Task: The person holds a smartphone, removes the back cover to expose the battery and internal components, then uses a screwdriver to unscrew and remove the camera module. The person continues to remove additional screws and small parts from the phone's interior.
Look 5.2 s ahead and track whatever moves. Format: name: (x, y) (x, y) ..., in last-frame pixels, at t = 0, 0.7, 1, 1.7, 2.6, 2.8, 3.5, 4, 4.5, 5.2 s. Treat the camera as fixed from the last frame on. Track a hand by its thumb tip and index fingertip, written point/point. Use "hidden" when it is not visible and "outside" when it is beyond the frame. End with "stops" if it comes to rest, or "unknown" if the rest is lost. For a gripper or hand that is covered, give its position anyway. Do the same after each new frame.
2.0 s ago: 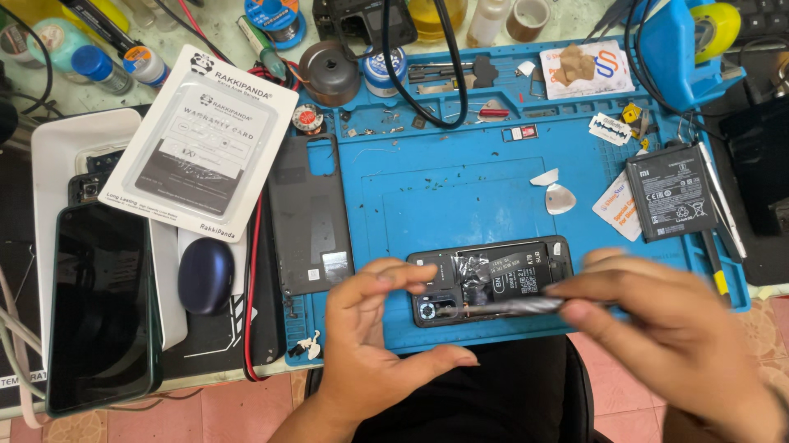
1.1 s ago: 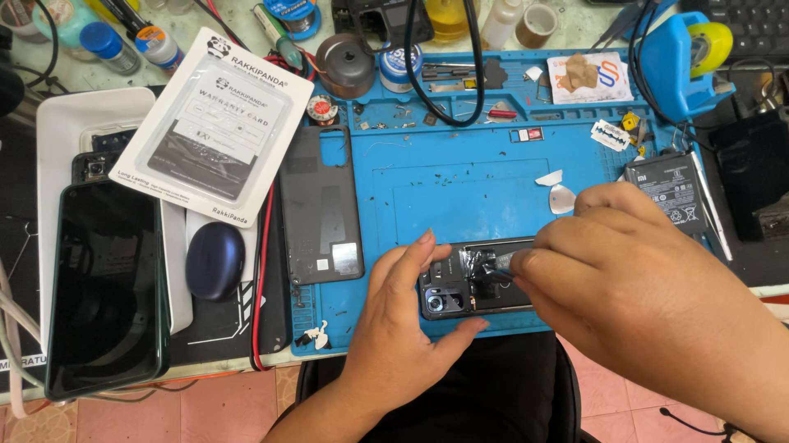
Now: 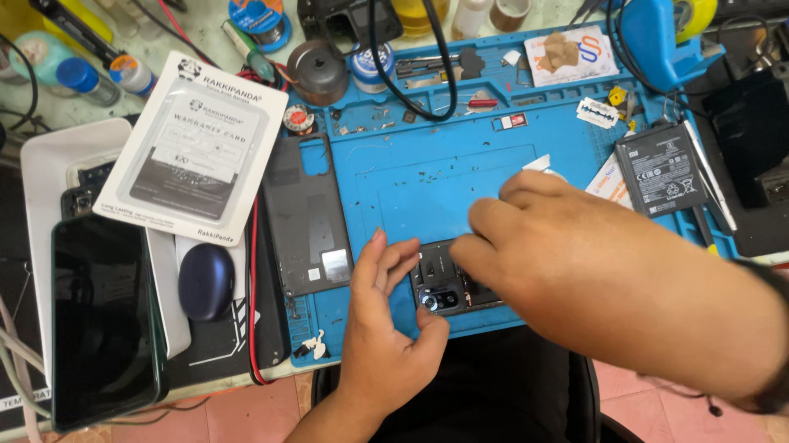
silver precision screwdriver: hidden hidden (497, 225) (485, 230) hidden hidden hidden (463, 171) (459, 169) (515, 261)
left hand: (428, 311)/(378, 233) (432, 305)/(378, 228) (435, 322)/(364, 218) (393, 322)/(353, 220) (352, 350)/(335, 253) (344, 340)/(332, 253) (336, 340)/(327, 259) (374, 321)/(339, 260) (410, 290)/(345, 260) (442, 301)/(361, 248)
right hand: (506, 278)/(504, 262) (521, 285)/(515, 273) (495, 244)/(510, 216) (486, 250)/(501, 222) (466, 253)/(494, 226) (481, 243)/(497, 225) (482, 252)/(475, 227) (456, 185)/(471, 161) (460, 180)/(472, 161) (538, 273)/(532, 253)

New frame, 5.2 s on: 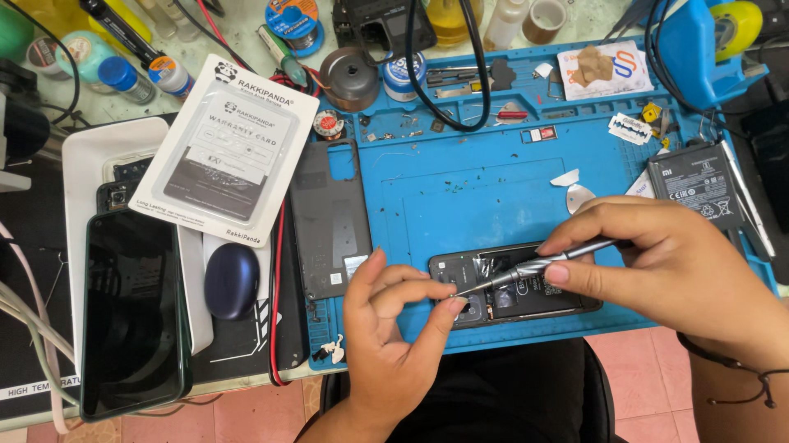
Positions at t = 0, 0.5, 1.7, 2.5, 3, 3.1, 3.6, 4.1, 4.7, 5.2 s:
silver precision screwdriver: (533, 267) (536, 279) hidden hidden hidden hidden (481, 170) (523, 249) (509, 266) (512, 309)
left hand: (458, 305)/(381, 249) (454, 301)/(392, 257) (495, 333)/(350, 246) (491, 326)/(345, 247) (489, 322)/(347, 242) (490, 321)/(345, 242) (486, 316)/(345, 242) (440, 300)/(346, 237) (437, 304)/(352, 237) (476, 354)/(369, 227)
right hand: (555, 280)/(550, 259) (557, 297)/(557, 263) (469, 273)/(493, 261) (425, 280)/(454, 251) (496, 297)/(477, 249) (485, 278)/(462, 246) (476, 187)/(490, 167) (543, 241)/(546, 238) (524, 270)/(526, 266) (524, 335)/(535, 310)

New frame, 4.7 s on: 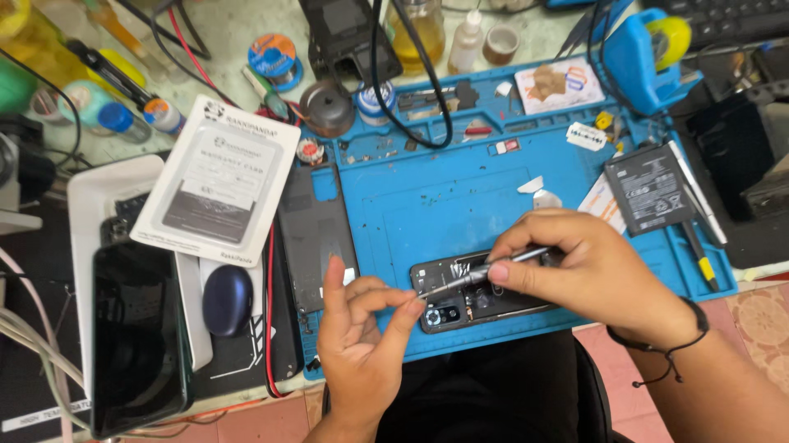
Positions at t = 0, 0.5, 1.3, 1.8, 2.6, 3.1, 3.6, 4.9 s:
silver precision screwdriver: (483, 271) (481, 310) hidden hidden hidden hidden hidden (519, 244)
left hand: (421, 311)/(339, 253) (459, 356)/(351, 243) (454, 344)/(371, 249) (448, 338)/(367, 244) (439, 337)/(361, 241) (428, 330)/(375, 245) (430, 333)/(382, 245) (442, 290)/(386, 219)
right hand: (497, 274)/(499, 270) (494, 332)/(500, 309) (459, 351)/(464, 336) (439, 352)/(430, 338) (448, 363)/(462, 345) (436, 351)/(440, 341) (468, 385)/(466, 378) (543, 247)/(541, 229)

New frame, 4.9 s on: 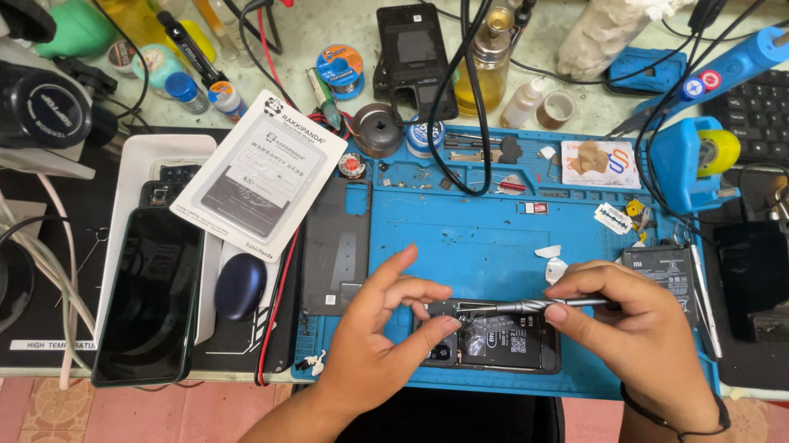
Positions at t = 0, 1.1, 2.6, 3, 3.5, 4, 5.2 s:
silver precision screwdriver: (530, 305) (502, 307) hidden hidden (586, 221) (559, 228) (539, 329)
left hand: (446, 331)/(411, 251) (459, 375)/(393, 259) (459, 372)/(402, 266) (458, 370)/(409, 269) (462, 366)/(414, 267) (440, 335)/(422, 288) (456, 342)/(402, 245)
right hand: (553, 314)/(554, 296) (519, 319)/(526, 302) (478, 312)/(500, 300) (500, 315)/(485, 301) (589, 227)/(608, 213) (560, 238)/(574, 227) (553, 347)/(557, 322)

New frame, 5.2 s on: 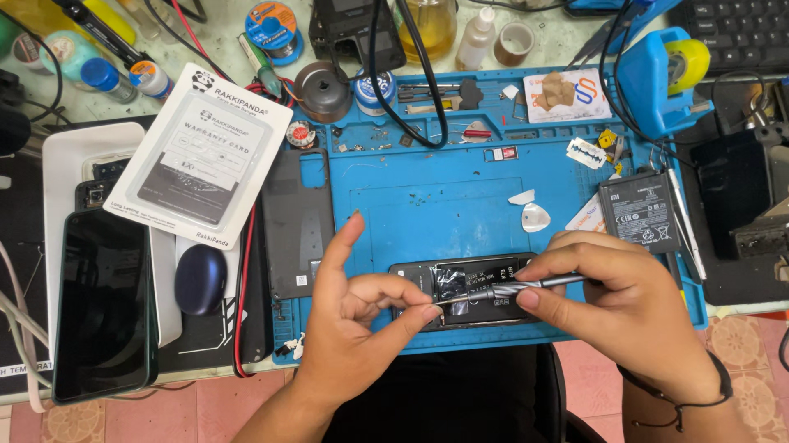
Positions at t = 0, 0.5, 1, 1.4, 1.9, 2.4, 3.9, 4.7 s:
silver precision screwdriver: (510, 288) (515, 305) (462, 335) (447, 336) (438, 311) hidden (490, 195) (503, 292)
left hand: (426, 314)/(357, 220) (436, 361)/(330, 237) (431, 341)/(365, 254) (432, 341)/(367, 253) (430, 339)/(372, 249) (431, 335)/(374, 247) (429, 335)/(371, 251) (422, 323)/(351, 221)
right hand: (526, 304)/(528, 278) (534, 323)/(544, 299) (486, 361)/(473, 336) (483, 378)/(471, 348) (475, 369)/(435, 335) (491, 372)/(483, 350) (493, 210)/(502, 194) (524, 306)/(521, 280)

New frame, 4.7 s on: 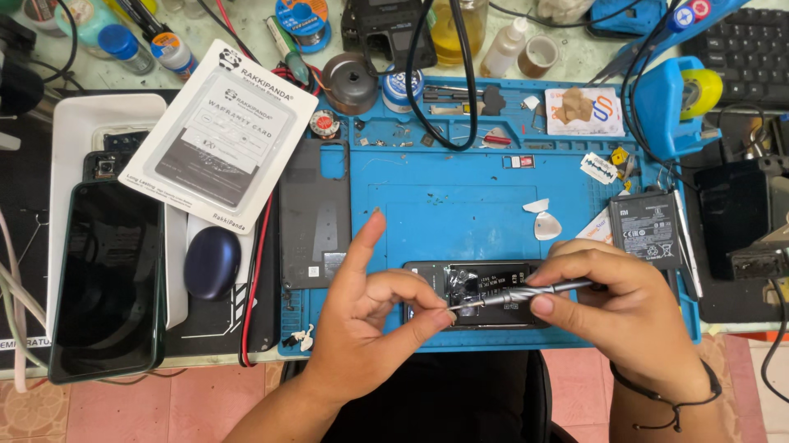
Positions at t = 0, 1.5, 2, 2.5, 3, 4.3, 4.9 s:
silver precision screwdriver: (518, 294) (508, 298) (512, 308) hidden hidden hidden (511, 188)
left hand: (441, 319)/(376, 212) (420, 316)/(345, 232) (430, 322)/(362, 244) (447, 339)/(362, 246) (439, 329)/(366, 246) (436, 332)/(347, 252) (445, 331)/(361, 245)
right hand: (538, 310)/(537, 284) (521, 311)/(524, 289) (525, 305)/(528, 303) (462, 318)/(476, 303) (445, 318)/(437, 311) (435, 334)/(435, 307) (515, 200)/(535, 188)

